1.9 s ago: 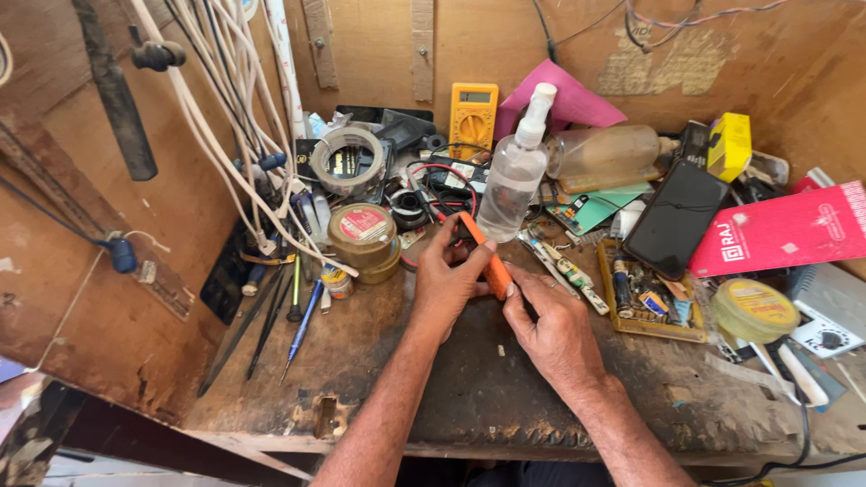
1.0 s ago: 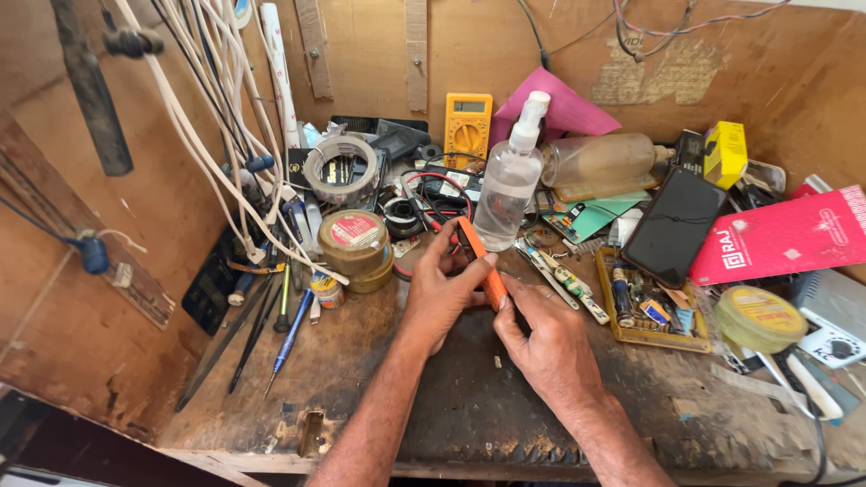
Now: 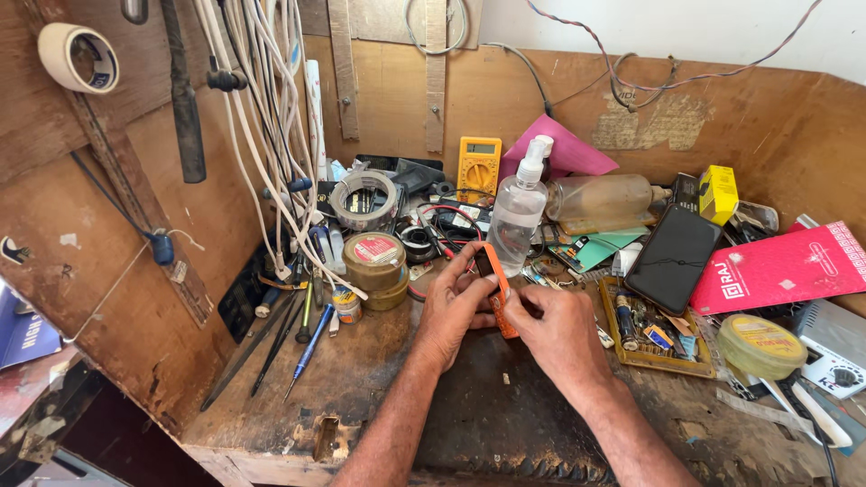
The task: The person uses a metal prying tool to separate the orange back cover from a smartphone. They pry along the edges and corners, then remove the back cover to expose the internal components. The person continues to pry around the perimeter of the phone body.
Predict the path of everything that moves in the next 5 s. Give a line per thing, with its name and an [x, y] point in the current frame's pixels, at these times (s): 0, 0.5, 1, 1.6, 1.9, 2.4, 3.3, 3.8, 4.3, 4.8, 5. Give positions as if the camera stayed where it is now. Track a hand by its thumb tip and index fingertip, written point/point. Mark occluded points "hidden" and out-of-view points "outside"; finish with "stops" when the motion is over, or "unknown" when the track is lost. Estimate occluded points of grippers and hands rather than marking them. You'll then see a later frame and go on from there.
orange mobile phone: [498, 289] [502, 290] [493, 288] [482, 285] [477, 284] [480, 286] [473, 289] [476, 288] [481, 287] stops
flat metal prying tool: [540, 279] [540, 279] [540, 279] [540, 279] [540, 279] [540, 279] [540, 279] [540, 279] [549, 291] [569, 266] [614, 229]
left hand: [491, 279]/[479, 243] [508, 304]/[484, 245] [504, 290]/[474, 244] [492, 278]/[457, 246] [483, 278]/[451, 244] [485, 281]/[457, 248] [467, 272]/[455, 252] [474, 275]/[454, 251] [488, 281]/[469, 255] stops
right hand: [509, 298]/[518, 302] [513, 282]/[516, 292] [516, 284]/[517, 303] [506, 295]/[504, 286] [552, 305]/[554, 299] [556, 311]/[577, 296] [579, 301]/[577, 291] [558, 298]/[568, 290] [552, 299]/[570, 287] [563, 273]/[573, 258] [606, 235]/[608, 231]

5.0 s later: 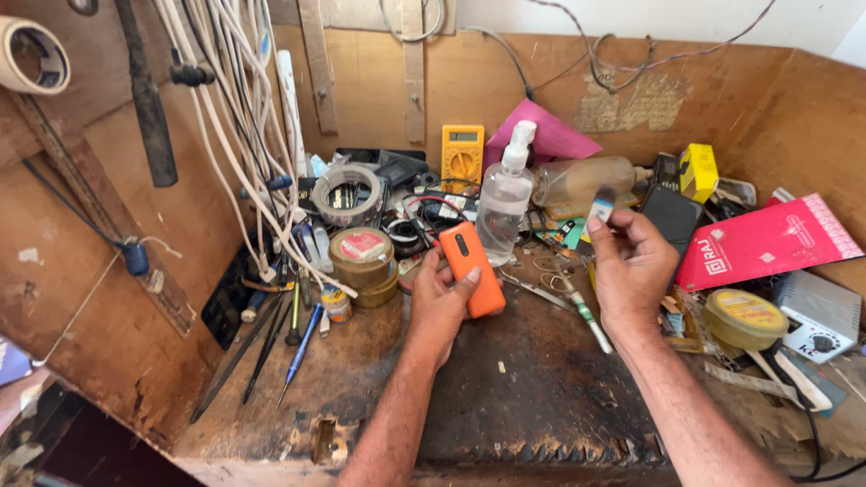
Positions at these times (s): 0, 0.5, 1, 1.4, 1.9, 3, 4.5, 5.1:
orange mobile phone: [472, 271] [459, 272] [450, 270] [454, 272] [455, 273] [456, 271] [468, 278] [467, 279]
flat metal prying tool: [601, 212] [517, 286] [515, 300] [515, 303] [508, 304] [510, 306] [504, 297] [503, 299]
left hand: [475, 269]/[462, 243] [468, 258]/[458, 245] [461, 259]/[449, 247] [465, 263]/[457, 252] [469, 261]/[462, 250] [478, 265]/[457, 250] [464, 254]/[455, 231] [468, 252]/[458, 234]
right hand: [592, 218]/[594, 214] [507, 285]/[508, 273] [499, 299]/[503, 287] [497, 302]/[501, 287] [495, 305]/[495, 296] [493, 310]/[502, 297] [492, 298]/[491, 299] [493, 298]/[493, 298]

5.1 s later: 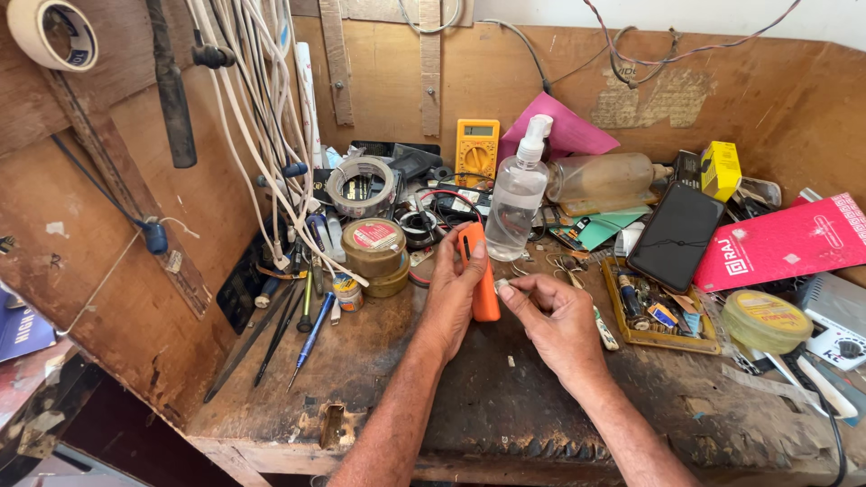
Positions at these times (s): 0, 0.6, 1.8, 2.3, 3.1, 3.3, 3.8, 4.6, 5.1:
flat metal prying tool: [516, 292] [511, 289] [520, 298] [505, 305] [529, 303] [523, 298] [523, 302] [529, 289] [534, 278]
left hand: [481, 245]/[471, 227] [484, 247]/[480, 226] [483, 252]/[475, 241] [475, 248]/[472, 248] [478, 252]/[446, 238] [468, 249]/[442, 232] [479, 254]/[450, 239] [476, 250]/[453, 235] [483, 248]/[469, 232]
right hand: [506, 291]/[505, 292] [500, 290]/[500, 295] [500, 295]/[506, 286] [500, 309]/[497, 307] [510, 294]/[515, 289] [515, 299]/[516, 296] [513, 300]/[517, 305] [523, 289]/[524, 299] [527, 272]/[530, 277]

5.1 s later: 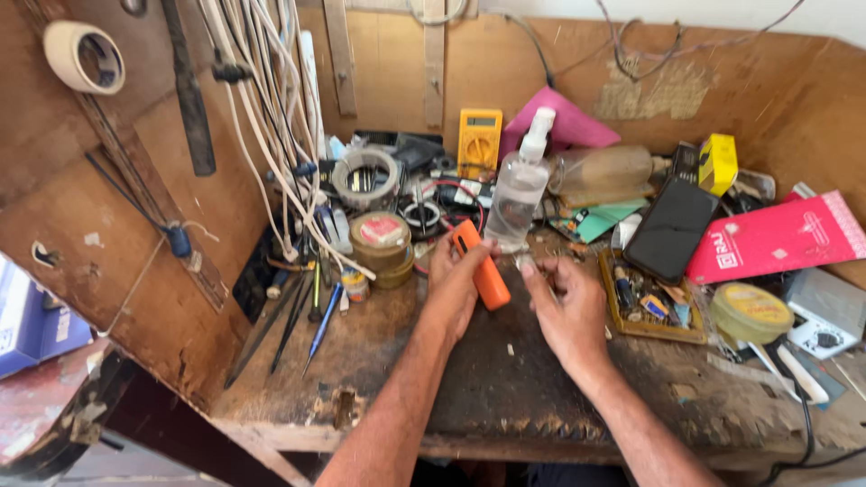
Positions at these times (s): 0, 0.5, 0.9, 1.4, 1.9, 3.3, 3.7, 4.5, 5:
flat metal prying tool: [533, 272] [521, 283] [520, 281] [519, 279] [516, 282] [496, 340] [537, 311] [521, 303] [509, 300]
left hand: [485, 243]/[472, 226] [489, 244]/[476, 222] [488, 244]/[474, 225] [486, 246]/[474, 224] [485, 245]/[474, 224] [480, 240]/[462, 232] [466, 238]/[469, 238] stops
right hand: [526, 267]/[529, 271] [509, 278]/[516, 267] [511, 279]/[513, 267] [509, 274]/[513, 264] [509, 284]/[510, 281] [482, 342]/[482, 332] [522, 307]/[523, 292] [507, 304]/[502, 292] [493, 300]/[492, 296]

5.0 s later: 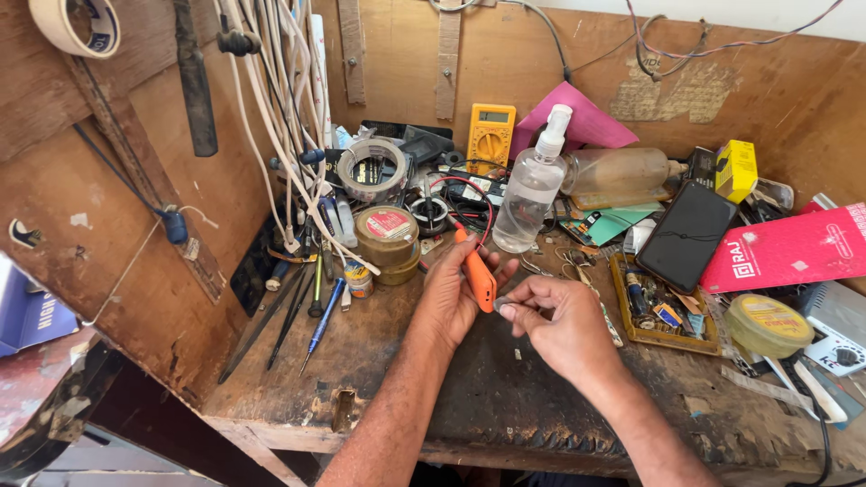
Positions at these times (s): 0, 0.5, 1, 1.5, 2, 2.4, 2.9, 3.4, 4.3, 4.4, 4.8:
orange mobile phone: [476, 271] [472, 270] [480, 276] [489, 274] [506, 273] [506, 274] [514, 280] [511, 279] [485, 267] stops
flat metal prying tool: [516, 308] [497, 312] [499, 321] [555, 332] [556, 332] [554, 333] [538, 338] [545, 321] [551, 303] [552, 306] [545, 310]
left hand: [470, 238]/[475, 245] [470, 238]/[474, 246] [481, 245]/[463, 233] [472, 242]/[486, 225] [506, 251]/[490, 225] [513, 251]/[498, 225] [519, 260]/[506, 230] [520, 262]/[508, 231] [493, 244]/[461, 227] stops
right hand: [499, 307]/[498, 303] [495, 315]/[496, 311] [493, 328]/[495, 333] [516, 345]/[540, 306] [534, 317]/[529, 287] [533, 319]/[533, 290] [524, 329]/[549, 262] [529, 324]/[549, 251] [535, 298]/[538, 283] [534, 302]/[535, 286] [532, 307]/[534, 291]

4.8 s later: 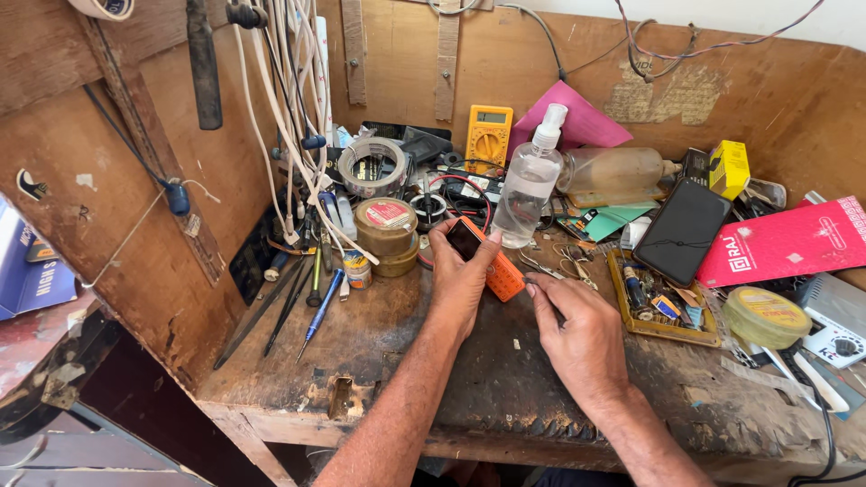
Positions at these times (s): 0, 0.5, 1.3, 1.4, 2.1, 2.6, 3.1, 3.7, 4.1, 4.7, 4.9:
flat metal prying tool: [545, 298] [537, 276] [541, 278] [538, 275] [544, 274] [560, 272] [530, 248] [517, 244] [528, 258] [545, 278] [521, 252]
left hand: [495, 234]/[464, 221] [500, 238]/[466, 227] [512, 247]/[469, 225] [517, 254]/[467, 226] [514, 256]/[465, 226] [511, 256]/[462, 220] [520, 254]/[470, 220] [517, 255]/[468, 220] [523, 259]/[478, 225] stops
right hand: [533, 295]/[535, 279] [539, 294]/[542, 270] [538, 283]/[539, 267] [543, 289]/[540, 268] [543, 279]/[535, 264] [550, 279]/[553, 259] [518, 256]/[519, 235] [517, 252]/[508, 234] [521, 257]/[520, 254] [512, 247]/[512, 244] [515, 246]/[516, 243]

